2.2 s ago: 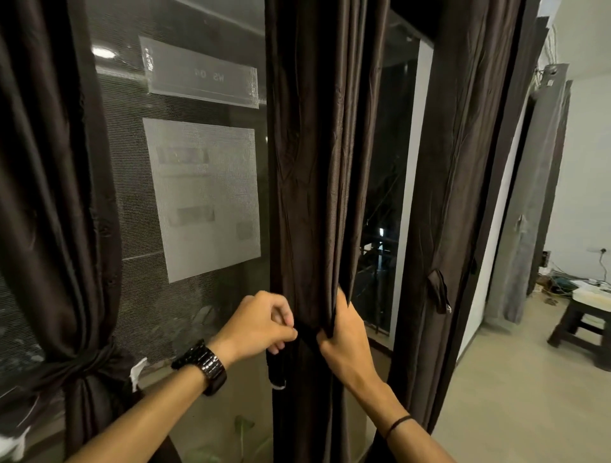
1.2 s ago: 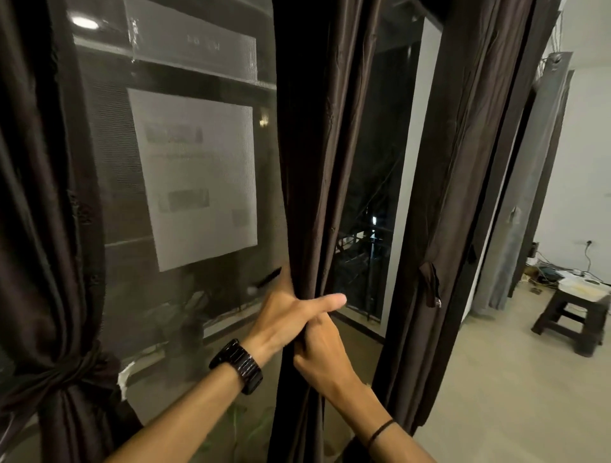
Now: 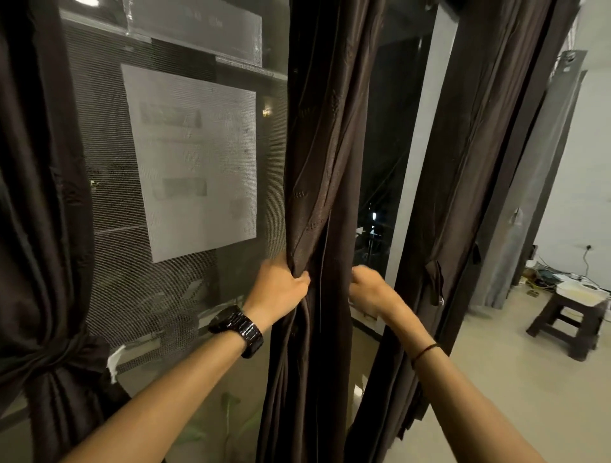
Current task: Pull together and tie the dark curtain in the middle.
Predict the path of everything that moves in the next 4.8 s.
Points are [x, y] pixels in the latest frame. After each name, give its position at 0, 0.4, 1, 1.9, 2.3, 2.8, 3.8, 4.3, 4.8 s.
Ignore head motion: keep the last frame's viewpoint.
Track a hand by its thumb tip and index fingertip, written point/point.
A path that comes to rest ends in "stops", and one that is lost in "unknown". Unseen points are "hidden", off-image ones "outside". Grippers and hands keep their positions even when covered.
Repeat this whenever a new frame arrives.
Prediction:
dark brown curtain: [320, 220] [329, 226] [319, 234] [351, 239] [357, 241] [357, 242] [371, 246] [365, 256] [378, 257]
left hand: [303, 268]/[300, 276] [331, 287]/[320, 289] [335, 287]/[334, 302] [345, 320]/[350, 321] [353, 322]/[358, 313] [365, 312]/[361, 307] [364, 322]/[372, 303] [361, 336]/[356, 331] [368, 330]/[370, 325]
right hand: [338, 284]/[337, 293] [347, 277]/[346, 296] [324, 295]/[318, 296] [351, 290]/[337, 302] [356, 306]/[357, 318] [350, 333]/[347, 328] [361, 296]/[364, 291] [357, 316]/[358, 317] [395, 312]/[371, 327]

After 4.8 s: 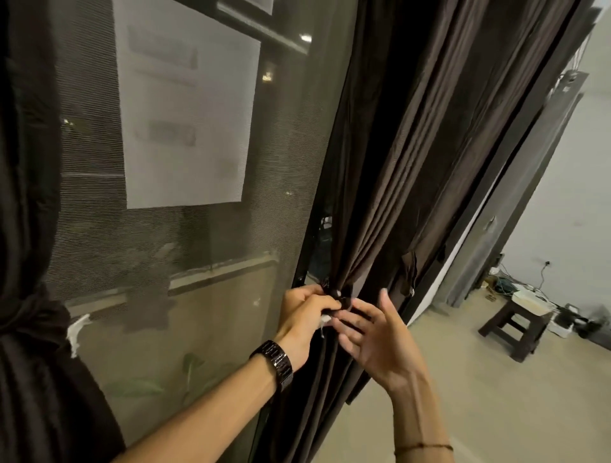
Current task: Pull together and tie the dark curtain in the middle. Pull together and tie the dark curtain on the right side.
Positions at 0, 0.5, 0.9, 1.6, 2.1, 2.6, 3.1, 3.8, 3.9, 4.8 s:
dark brown curtain: [361, 234] [374, 243] [372, 232] [354, 232] [343, 245] [353, 238] [362, 177] outside stops
dark brown curtain: [434, 205] [434, 205] [434, 205] [434, 205] [434, 205] [434, 205] [434, 205] [434, 205] [434, 205] [478, 117]
left hand: [338, 307]/[341, 302] [350, 301]/[348, 303] [360, 295]/[349, 298] [324, 296]/[314, 293] [319, 301]/[307, 297] [312, 277]/[289, 270] [368, 234]/[379, 213] [471, 180]/[487, 135] [477, 169]/[497, 125] [517, 85]/[532, 44]
right hand: [367, 293]/[341, 304] [349, 309]/[351, 297] [350, 306]/[346, 313] [316, 308]/[330, 298] [318, 313]/[318, 319] [349, 319]/[340, 318] [368, 250]/[367, 223] [480, 194]/[496, 163] [491, 185]/[507, 153] [525, 104]/[539, 78]

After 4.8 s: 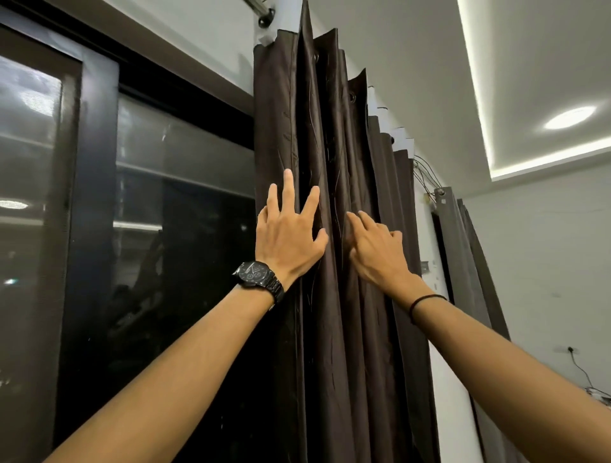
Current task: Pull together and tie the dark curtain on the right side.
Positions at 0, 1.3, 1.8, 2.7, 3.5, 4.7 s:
dark brown curtain: [325, 267] [296, 207] [290, 199] [284, 186] [266, 238] [253, 401]
left hand: [322, 230]/[311, 189] [253, 167]/[245, 130] [294, 147]/[257, 104] [309, 134]/[266, 96] [279, 250]/[259, 192] [267, 433]/[246, 365]
right hand: [353, 242]/[351, 213] [282, 121]/[301, 151] [335, 162]/[341, 158] [331, 128]/[307, 131] [293, 242]/[285, 225] [280, 427]/[272, 396]

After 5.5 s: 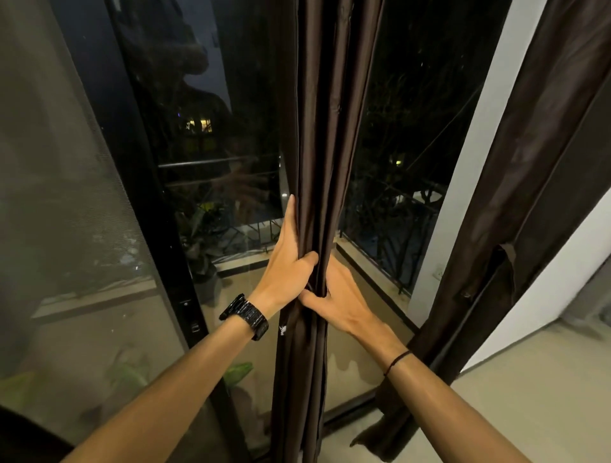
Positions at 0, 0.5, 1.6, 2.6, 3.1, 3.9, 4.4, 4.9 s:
dark brown curtain: [313, 224] [313, 238] [331, 231] [331, 217] [326, 203] [320, 191] [318, 189] [320, 209]
left hand: [311, 255]/[296, 198] [315, 261]/[311, 222] [288, 265]/[308, 248] [306, 245]/[310, 256] [355, 242]/[323, 232] [307, 236]/[308, 245] [311, 235]/[290, 237] [322, 234]/[301, 253]
right hand: [297, 285]/[299, 247] [313, 298]/[299, 261] [333, 289]/[338, 298] [303, 283]/[301, 257] [298, 280]/[296, 260] [307, 220]/[296, 216] [321, 232]/[320, 233] [334, 258]/[337, 250]

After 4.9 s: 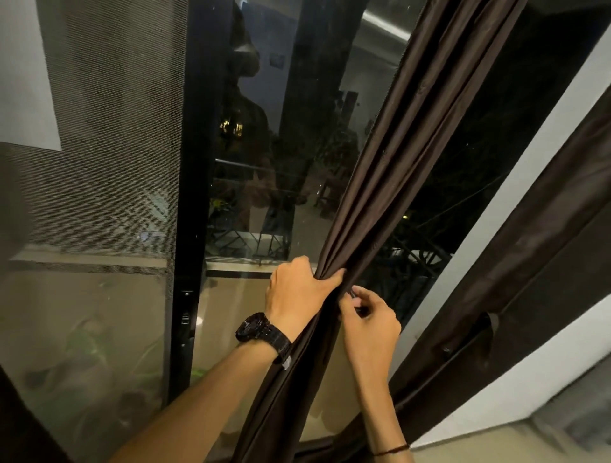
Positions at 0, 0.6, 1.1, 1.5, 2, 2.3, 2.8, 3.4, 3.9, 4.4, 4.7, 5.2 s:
dark brown curtain: [348, 243] [359, 249] [360, 257] [364, 256] [360, 258] [354, 263] [352, 262] [347, 282] [349, 300] [386, 285] [401, 283] [405, 286]
left hand: [345, 267]/[317, 278] [330, 290]/[317, 300] [335, 315]/[330, 348] [348, 322]/[346, 350] [367, 337]/[370, 337] [353, 334]/[357, 330] [348, 346]/[350, 338] [339, 377]/[348, 365] [343, 393]/[337, 378] [351, 373]/[343, 368] [368, 377]/[362, 369] [381, 363]/[388, 364]
right hand: [349, 293]/[353, 286] [356, 300]/[353, 310] [367, 315]/[360, 319] [374, 322]/[363, 315] [360, 346]/[354, 332] [371, 354]/[386, 330] [354, 349]/[358, 337] [339, 353]/[343, 362] [337, 361]/[338, 371] [371, 348]/[387, 348] [392, 353]/[402, 346] [398, 352]/[377, 346]

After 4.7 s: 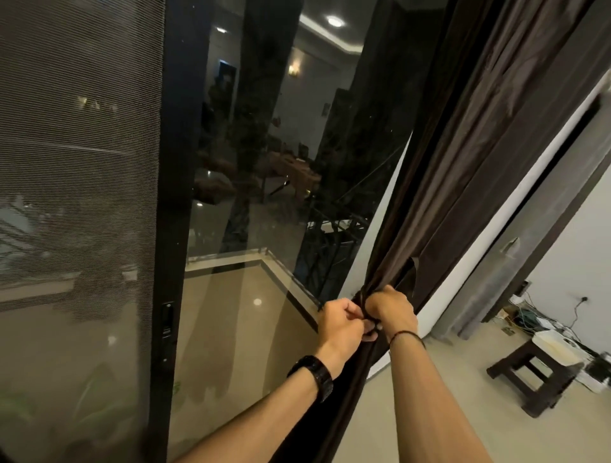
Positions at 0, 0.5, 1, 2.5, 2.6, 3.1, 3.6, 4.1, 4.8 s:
dark brown curtain: [391, 248] [396, 249] [386, 251] [388, 166] [388, 166] [388, 166] hidden hidden hidden
dark brown curtain: [473, 205] [473, 205] [473, 205] [473, 205] [473, 205] [473, 205] [595, 113] [590, 103] [539, 101]
left hand: [365, 327]/[363, 321] [371, 313]/[377, 312] [354, 308]/[363, 306] [478, 206]/[496, 178] [494, 193]/[513, 165] [529, 136]/[557, 94] [555, 94]/[558, 40] [582, 82]/[586, 23] outside
right hand: [375, 304]/[378, 298] [382, 302]/[365, 302] [368, 309]/[365, 308] [483, 241]/[497, 201] [492, 229]/[506, 190] [527, 176]/[544, 152] [548, 105]/[540, 111] [603, 72]/outside [601, 43]/[590, 53]

